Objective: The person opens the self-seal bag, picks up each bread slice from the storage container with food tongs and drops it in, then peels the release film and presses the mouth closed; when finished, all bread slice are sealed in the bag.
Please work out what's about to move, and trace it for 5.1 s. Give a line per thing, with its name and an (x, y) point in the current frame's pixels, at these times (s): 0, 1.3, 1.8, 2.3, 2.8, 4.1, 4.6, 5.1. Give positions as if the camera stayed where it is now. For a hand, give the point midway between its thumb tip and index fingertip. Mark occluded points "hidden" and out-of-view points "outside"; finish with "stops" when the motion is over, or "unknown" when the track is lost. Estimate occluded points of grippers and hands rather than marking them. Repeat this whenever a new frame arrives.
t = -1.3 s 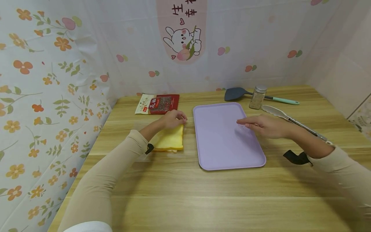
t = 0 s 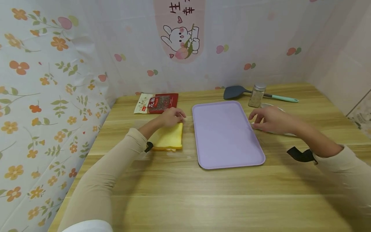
clear self-seal bag with bread slices: (169, 137) (168, 134) (168, 133) (177, 127) (195, 106) (209, 108) (213, 111) (212, 112)
left hand: (185, 119) (181, 117) (176, 112) (171, 103) (167, 86) (172, 85) (175, 86) (175, 91)
right hand: (254, 125) (187, 158) (192, 146) (208, 129) (231, 94) (251, 67) (246, 72) (248, 76)

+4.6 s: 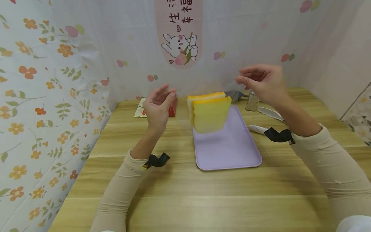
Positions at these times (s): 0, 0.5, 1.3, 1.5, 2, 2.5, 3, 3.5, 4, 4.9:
clear self-seal bag with bread slices: (209, 113) (208, 114) (211, 120) (215, 123) (212, 118) (209, 115) (206, 116) (200, 119) (201, 117) (197, 114)
left hand: (174, 89) (173, 94) (168, 101) (171, 102) (167, 99) (165, 96) (162, 94) (160, 93) (160, 93) (169, 83)
right hand: (240, 76) (242, 80) (251, 80) (252, 80) (253, 76) (250, 77) (248, 80) (245, 85) (239, 84) (237, 85)

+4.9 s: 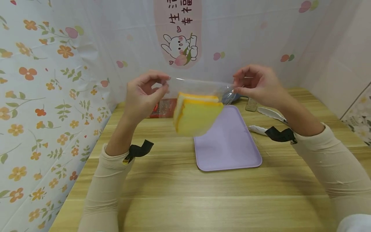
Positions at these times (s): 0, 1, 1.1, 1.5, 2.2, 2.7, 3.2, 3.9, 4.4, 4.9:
clear self-seal bag with bread slices: (198, 114) (183, 129) (186, 127) (186, 129) (181, 127) (178, 124) (176, 124) (177, 122) (189, 118) (194, 114)
left hand: (169, 84) (179, 89) (180, 90) (180, 88) (173, 86) (164, 82) (161, 81) (152, 79) (150, 86) (157, 89)
right hand: (237, 86) (185, 101) (187, 100) (187, 97) (196, 102) (207, 101) (212, 106) (216, 106) (231, 95) (230, 90)

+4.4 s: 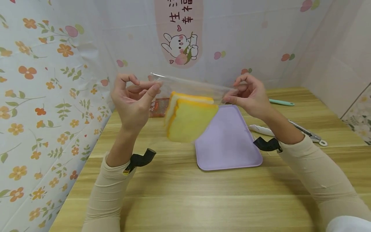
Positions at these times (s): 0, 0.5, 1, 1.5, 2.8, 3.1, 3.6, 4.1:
clear self-seal bag with bread slices: (190, 117) (195, 113) (193, 114) (188, 113) (168, 138) (169, 139) stops
left hand: (151, 86) (158, 88) (159, 94) (153, 99) (141, 119) (146, 121) (151, 124) (152, 126)
right hand: (232, 94) (231, 89) (225, 88) (215, 93) (190, 119) (189, 121) stops

